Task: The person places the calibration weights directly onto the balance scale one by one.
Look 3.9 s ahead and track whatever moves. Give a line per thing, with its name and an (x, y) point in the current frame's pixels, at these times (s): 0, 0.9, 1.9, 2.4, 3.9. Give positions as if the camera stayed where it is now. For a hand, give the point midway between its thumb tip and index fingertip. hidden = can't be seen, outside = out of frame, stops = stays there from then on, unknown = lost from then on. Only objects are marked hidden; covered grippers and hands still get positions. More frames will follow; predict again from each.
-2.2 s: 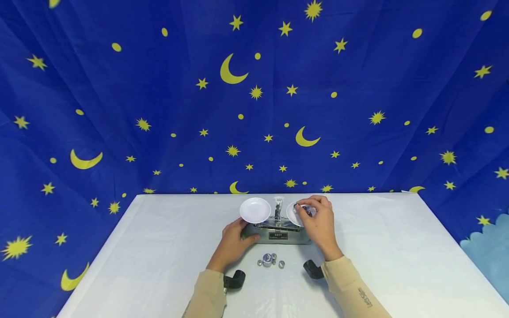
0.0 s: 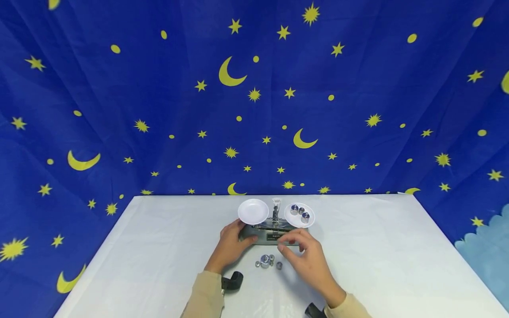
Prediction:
metal tweezers: (289, 245) (286, 253) (283, 260) stops
right hand: (276, 245) (275, 255) (274, 262) stops

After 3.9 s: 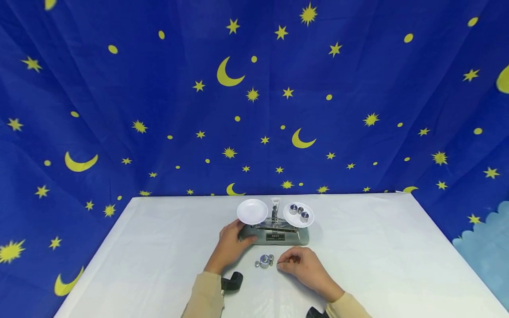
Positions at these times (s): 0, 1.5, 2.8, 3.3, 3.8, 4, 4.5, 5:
metal tweezers: (286, 261) (285, 255) (289, 239) (289, 234) (292, 226) (294, 224) (297, 220) (299, 218)
small steel calibration weight: (278, 266) (278, 260) (281, 242) (281, 237) (285, 229) (286, 227) (289, 222) (293, 221)
right hand: (276, 264) (277, 259) (280, 242) (280, 237) (284, 230) (286, 227) (289, 222) (291, 220)

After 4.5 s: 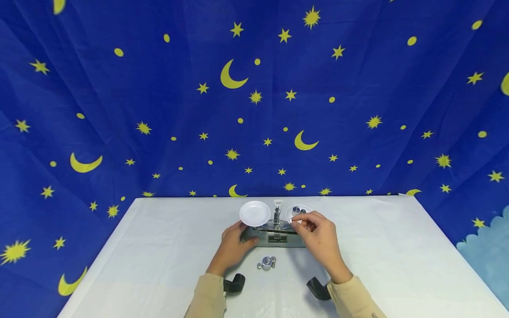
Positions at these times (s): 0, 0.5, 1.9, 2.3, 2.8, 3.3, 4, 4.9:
metal tweezers: (299, 222) (302, 220) (304, 219) (305, 219) (304, 219) (289, 228) (277, 243) (272, 255)
right hand: (291, 224) (294, 221) (297, 220) (297, 219) (297, 219) (281, 230) (267, 245) (263, 257)

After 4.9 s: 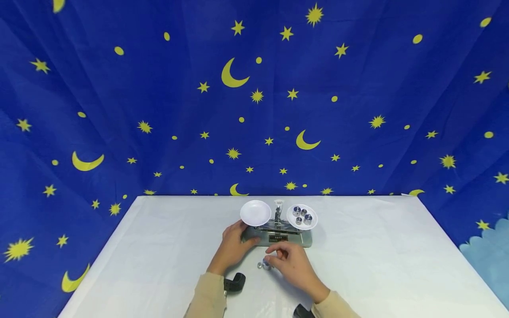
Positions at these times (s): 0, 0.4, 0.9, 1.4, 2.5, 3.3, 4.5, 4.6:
metal tweezers: (273, 254) (272, 257) (272, 258) (272, 257) (272, 256) (273, 250) (268, 230) (267, 229)
large steel calibration weight: (266, 262) (266, 262) (266, 262) (266, 262) (266, 260) (266, 254) (261, 234) (260, 232)
right hand: (264, 257) (263, 261) (264, 263) (264, 263) (264, 258) (265, 252) (260, 233) (259, 232)

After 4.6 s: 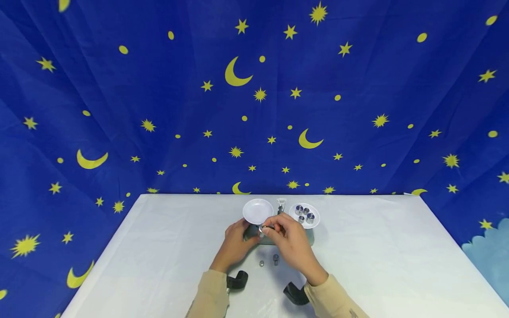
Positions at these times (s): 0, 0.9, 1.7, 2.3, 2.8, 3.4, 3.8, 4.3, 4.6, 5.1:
metal tweezers: (270, 227) (262, 217) (258, 210) (257, 209) (257, 208) (259, 208) (265, 213) (268, 222) (272, 231) (279, 242)
large steel calibration weight: (262, 231) (255, 219) (252, 212) stops
right hand: (262, 230) (253, 218) (250, 210) (249, 208) (249, 207) (252, 208) (256, 214) (260, 226) (263, 234) (270, 244)

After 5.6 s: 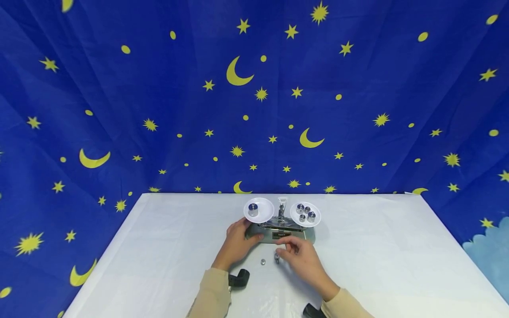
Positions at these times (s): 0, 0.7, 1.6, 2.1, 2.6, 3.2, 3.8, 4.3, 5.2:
metal tweezers: (284, 246) (283, 250) (283, 252) (284, 252) (284, 254) (285, 254) (284, 253) (284, 248) (280, 233)
small steel calibration weight: (277, 256) (277, 256) (277, 256) (277, 256) (277, 256) (277, 257) (278, 256) (276, 251) (273, 236)
right hand: (274, 248) (274, 252) (275, 254) (275, 255) (276, 256) (275, 257) (276, 254) (275, 251) (271, 236)

